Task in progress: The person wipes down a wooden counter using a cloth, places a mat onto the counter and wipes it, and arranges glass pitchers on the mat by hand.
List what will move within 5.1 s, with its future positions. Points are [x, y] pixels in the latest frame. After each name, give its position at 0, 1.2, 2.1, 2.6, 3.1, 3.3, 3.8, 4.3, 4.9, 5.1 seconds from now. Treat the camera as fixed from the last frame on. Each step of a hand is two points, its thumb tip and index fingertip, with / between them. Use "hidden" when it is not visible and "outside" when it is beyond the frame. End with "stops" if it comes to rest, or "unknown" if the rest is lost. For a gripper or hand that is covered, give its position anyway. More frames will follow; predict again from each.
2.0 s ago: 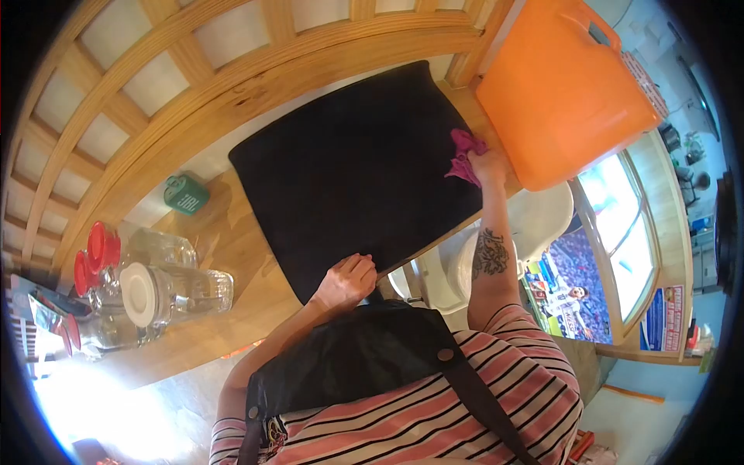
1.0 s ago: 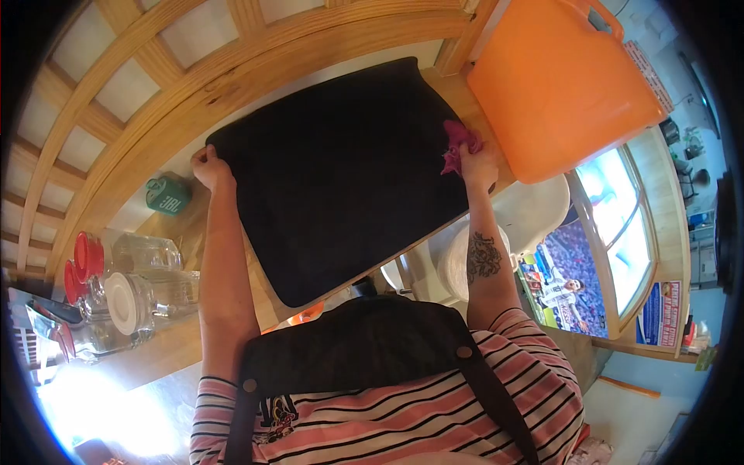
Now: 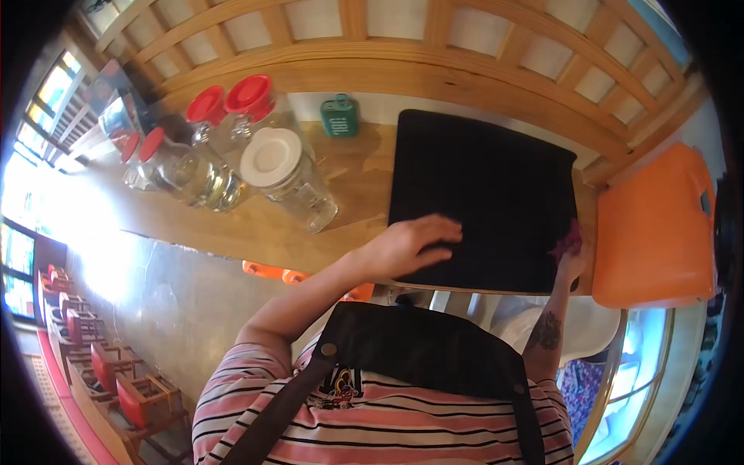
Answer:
magenta cloth: [567, 243] [487, 282] [570, 230] [568, 222] [565, 227] [569, 231] [563, 240] [490, 257] [502, 259] [502, 259]
glass pitcher with white lid: [291, 180] [471, 171] [593, 170] [603, 163] [606, 162] [611, 159] [611, 157] [617, 160] stops
glass pitcher with red lid and handle: [267, 120] [271, 136] [500, 143] [576, 145] [571, 149] [570, 152] [565, 162] [577, 162] stops
glass pitcher with red lid and handle: [221, 134] [221, 134] [221, 134] [221, 134] [221, 134] [221, 134] [221, 134] [228, 134] [317, 146] [424, 141]
left hand: [447, 259]/[456, 240] [257, 140]/[258, 138] [498, 149]/[497, 149] [592, 171]/[588, 166] [594, 174]/[590, 170] [599, 175]/[597, 170] [587, 209]/[583, 176] [212, 133]/[184, 136] [295, 126]/[297, 151] [422, 121]/[426, 135]
right hand: [575, 242]/[582, 231] [491, 213]/[483, 219] [595, 191]/[593, 193] [593, 179]/[591, 183] [591, 181]/[589, 183] [595, 178]/[594, 175] [594, 194]/[602, 186] [468, 243]/[466, 239] [465, 259]/[469, 258] [467, 261]/[471, 258]

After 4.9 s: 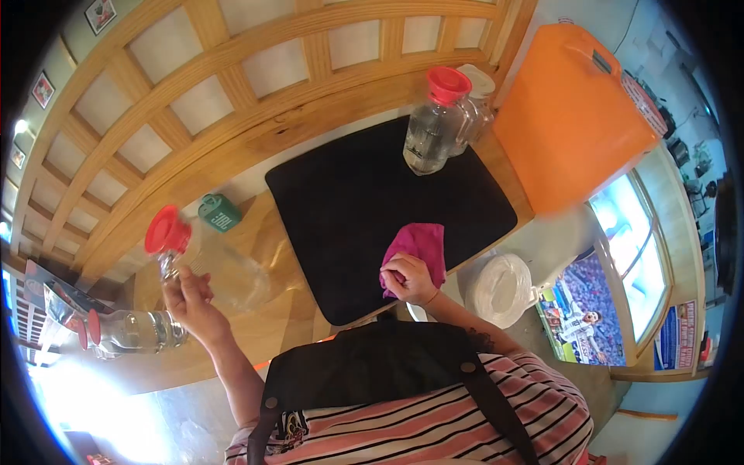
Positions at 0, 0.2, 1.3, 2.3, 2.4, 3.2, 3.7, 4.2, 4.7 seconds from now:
magenta cloth: [416, 252] [417, 252] [402, 259] [408, 263] stops
glass pitcher with red lid and handle: [209, 260] [282, 204] [401, 130] [391, 132] stops
glass carafe with flat red lid: [137, 332] [137, 332] [137, 332] [149, 305] [170, 277] [341, 148] [339, 155] stops
glass carafe with flat red lid: [81, 335] [81, 335] [81, 335] [81, 335] [81, 335] [81, 335] [81, 335] [118, 349] [211, 245]
left hand: [177, 267]/[190, 284] [256, 205]/[268, 212] [379, 175]/[360, 153] [124, 292]/[106, 284] [140, 262]/[124, 247] [364, 117]/[328, 94] [89, 328]/[75, 363] [109, 318]/[99, 317] [204, 226]/[189, 211]
right hand: [384, 273]/[386, 270] [387, 273]/[388, 269] [388, 267]/[385, 263] [411, 247]/[409, 246] [411, 246]/[409, 245] [411, 250]/[409, 247] [414, 242]/[412, 239] [414, 240]/[414, 236] [410, 246]/[408, 244]

